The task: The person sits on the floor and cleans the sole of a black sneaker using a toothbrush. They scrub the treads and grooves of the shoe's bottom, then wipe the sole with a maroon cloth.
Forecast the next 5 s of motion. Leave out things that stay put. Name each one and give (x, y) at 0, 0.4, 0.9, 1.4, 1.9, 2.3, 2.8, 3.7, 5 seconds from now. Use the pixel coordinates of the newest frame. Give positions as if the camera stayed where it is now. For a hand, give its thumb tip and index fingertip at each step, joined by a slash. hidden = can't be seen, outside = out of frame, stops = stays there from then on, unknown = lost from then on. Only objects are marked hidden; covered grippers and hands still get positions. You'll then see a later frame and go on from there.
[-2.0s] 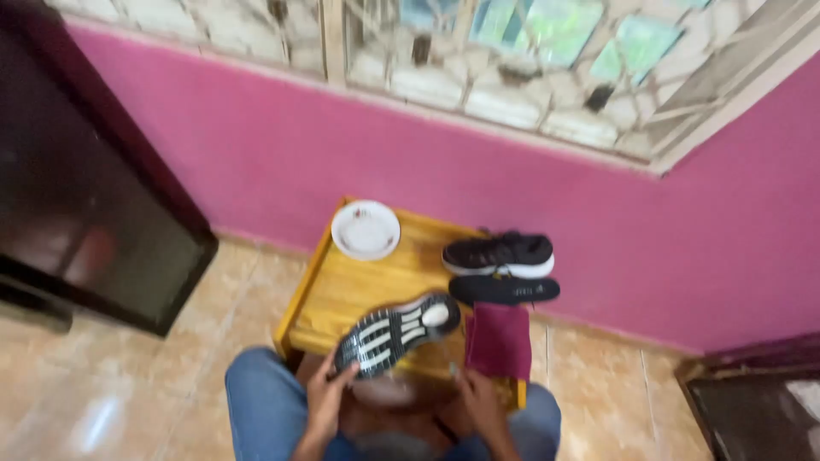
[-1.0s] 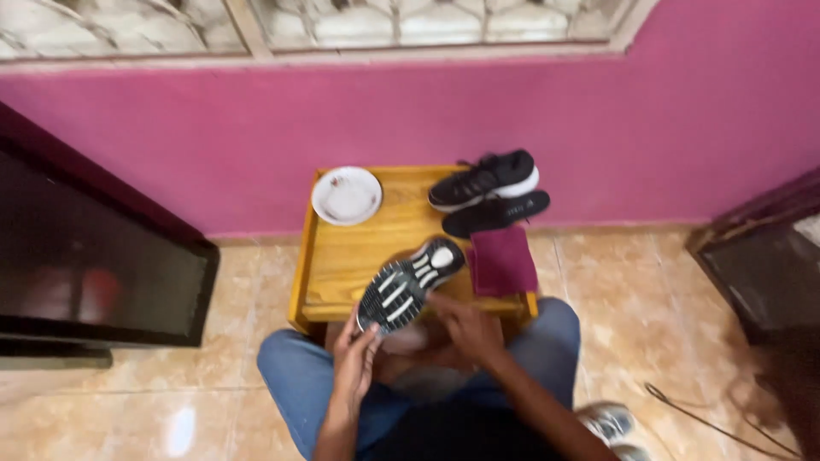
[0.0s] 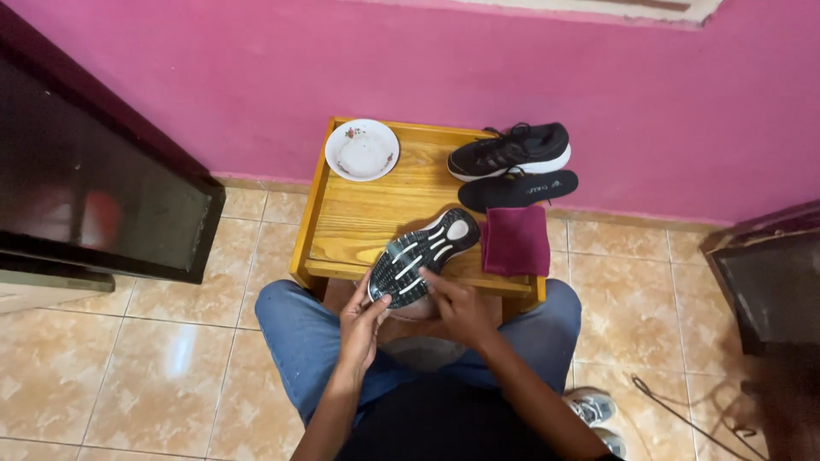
black sneaker with white-striped sole: (422, 257) (422, 255) (420, 253) (425, 255) (431, 252) (431, 253) (423, 249) (423, 249) (425, 240)
teal toothbrush: (410, 260) (427, 247) (427, 252) (419, 255) (417, 262) (417, 268) (411, 271) (411, 254) (427, 258)
left hand: (390, 296)/(370, 268) (391, 293)/(370, 267) (388, 292)/(368, 268) (393, 296)/(372, 270) (400, 292)/(378, 266) (405, 290)/(381, 263) (396, 288)/(373, 254) (393, 286)/(373, 251) (404, 272)/(380, 239)
right hand: (428, 289)/(418, 273) (445, 279)/(435, 258) (448, 280)/(438, 262) (441, 279)/(430, 264) (446, 285)/(434, 269) (437, 290)/(427, 279) (432, 291)/(423, 277) (431, 279)/(422, 265) (455, 280)/(441, 262)

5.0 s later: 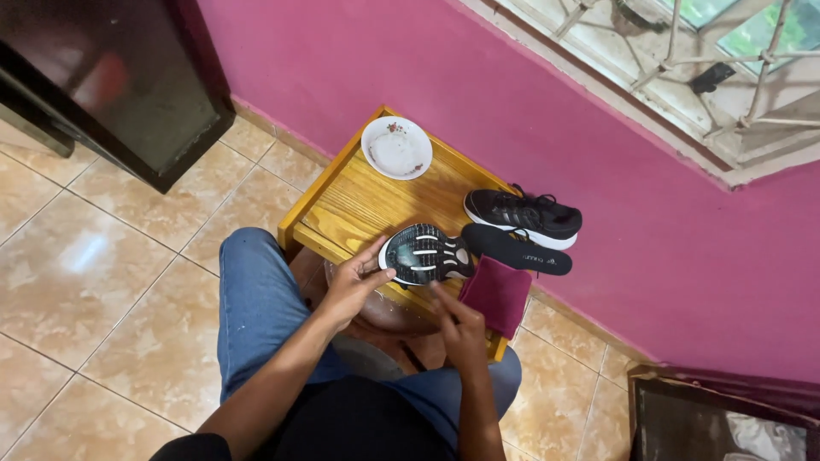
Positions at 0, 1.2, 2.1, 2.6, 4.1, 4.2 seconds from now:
teal toothbrush: (420, 273) (408, 280) (416, 279) (405, 279) (417, 296) (435, 290)
left hand: (394, 275)/(384, 235) (400, 278)/(392, 236) (397, 280)/(389, 239) (395, 273)/(383, 235) (378, 266)/(368, 243) (379, 267)/(369, 244)
right hand: (437, 304)/(432, 283) (427, 304)/(421, 284) (439, 304)/(431, 287) (423, 306)/(419, 289) (433, 326)/(430, 307) (443, 321)/(441, 303)

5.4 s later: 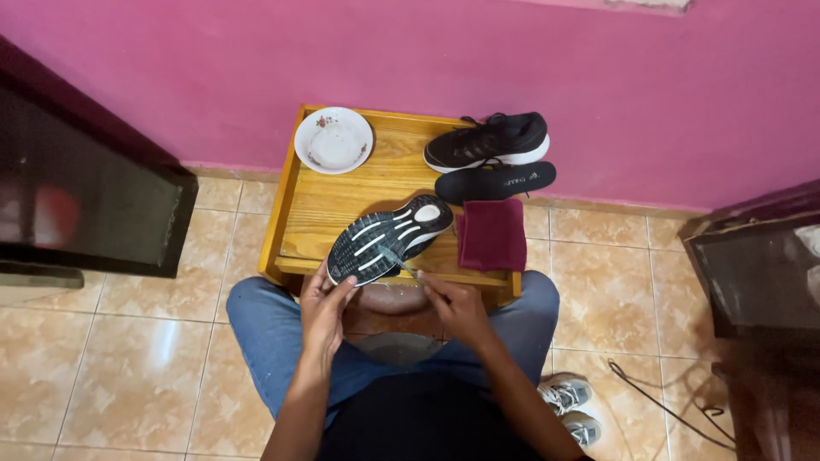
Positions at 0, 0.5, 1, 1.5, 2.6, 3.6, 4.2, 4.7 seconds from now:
black sneaker with white-striped sole: (388, 239) (390, 242) (389, 241) (391, 242) (388, 242) (389, 242) (400, 255) (394, 247)
teal toothbrush: (402, 264) (417, 257) (423, 256) (416, 266) (407, 251) (420, 272) (412, 233) (399, 231)
left hand: (356, 277)/(330, 252) (357, 279)/(334, 256) (357, 280)/(333, 257) (358, 279)/(335, 256) (358, 280)/(333, 261) (363, 280)/(335, 259) (374, 289)/(347, 264) (367, 282)/(339, 263)
right hand: (424, 284)/(417, 267) (433, 279)/(426, 266) (443, 281)/(434, 274) (436, 288)/(428, 275) (428, 273)/(419, 258) (444, 297)/(434, 280) (436, 260)/(428, 244) (425, 257)/(414, 238)

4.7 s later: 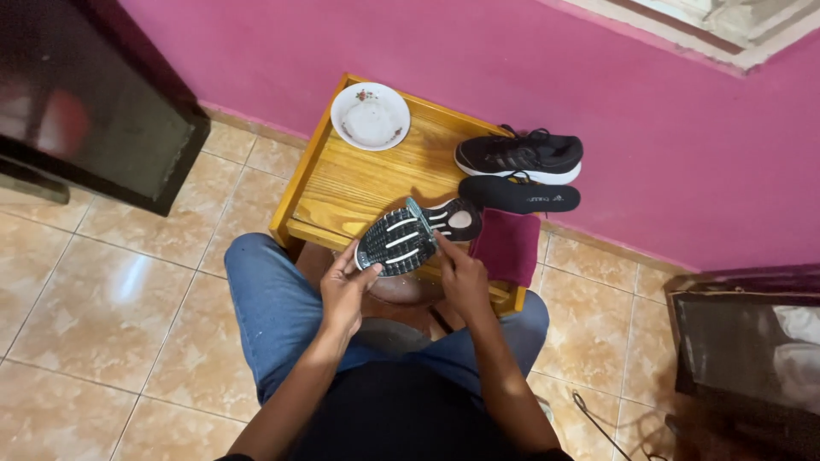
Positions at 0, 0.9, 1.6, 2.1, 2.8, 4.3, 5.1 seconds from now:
teal toothbrush: (424, 222) (421, 239) (419, 227) (423, 234) (424, 249) (417, 232) (409, 215)
right hand: (444, 253)/(437, 232) (444, 271)/(433, 250) (436, 256)/(429, 237) (436, 267)/(429, 247) (441, 277)/(432, 256) (436, 266)/(427, 246) (424, 248)/(417, 228)

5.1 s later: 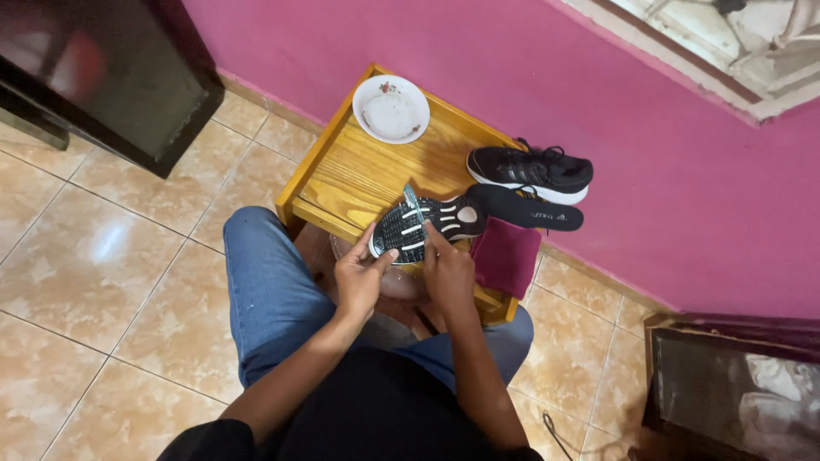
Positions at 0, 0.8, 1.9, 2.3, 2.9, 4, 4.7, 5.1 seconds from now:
teal toothbrush: (419, 210) (414, 214) (418, 254) (407, 256) (412, 269) (407, 256) (411, 261) (407, 251)
right hand: (429, 244)/(425, 224) (426, 249)/(422, 228) (433, 293)/(425, 267) (424, 298)/(417, 272) (430, 309)/(424, 285) (423, 297)/(418, 272) (428, 300)/(421, 275) (425, 290)/(418, 265)

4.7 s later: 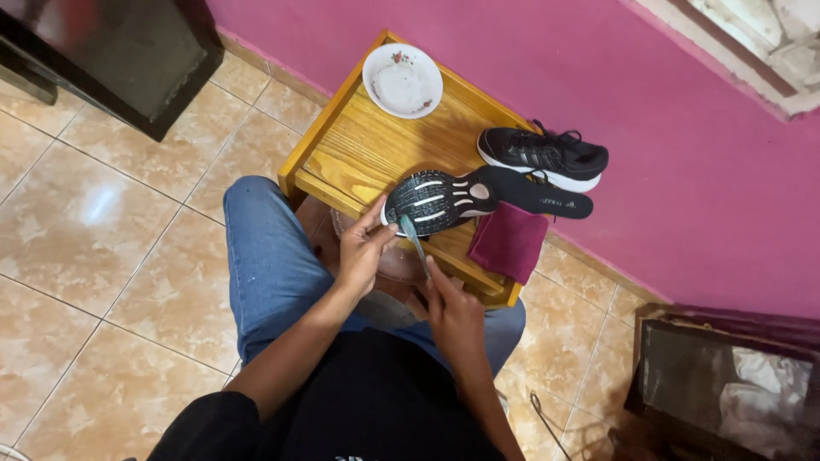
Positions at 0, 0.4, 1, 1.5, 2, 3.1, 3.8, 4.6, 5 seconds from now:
black sneaker with white-striped sole: (437, 202) (436, 203) (436, 201) (443, 208) (435, 203) (424, 202) (418, 204) stops
teal toothbrush: (418, 243) (414, 233) (413, 240) (410, 236) (430, 235) (469, 227) (483, 226) (480, 231) (485, 227)
left hand: (397, 224)/(383, 192) (398, 227)/(384, 194) (400, 228)/(384, 193) (404, 237)/(389, 202) (385, 230)/(371, 197) (387, 224)/(359, 200) (384, 232)/(346, 205) (400, 239)/(354, 206) (396, 235)/(354, 197)
right hand: (433, 284)/(428, 258) (431, 273)/(425, 248) (431, 280)/(424, 256) (429, 275)/(423, 249) (437, 271)/(437, 247) (472, 259)/(473, 242) (487, 258)/(487, 241) (479, 262)/(477, 241) (490, 258)/(488, 244)

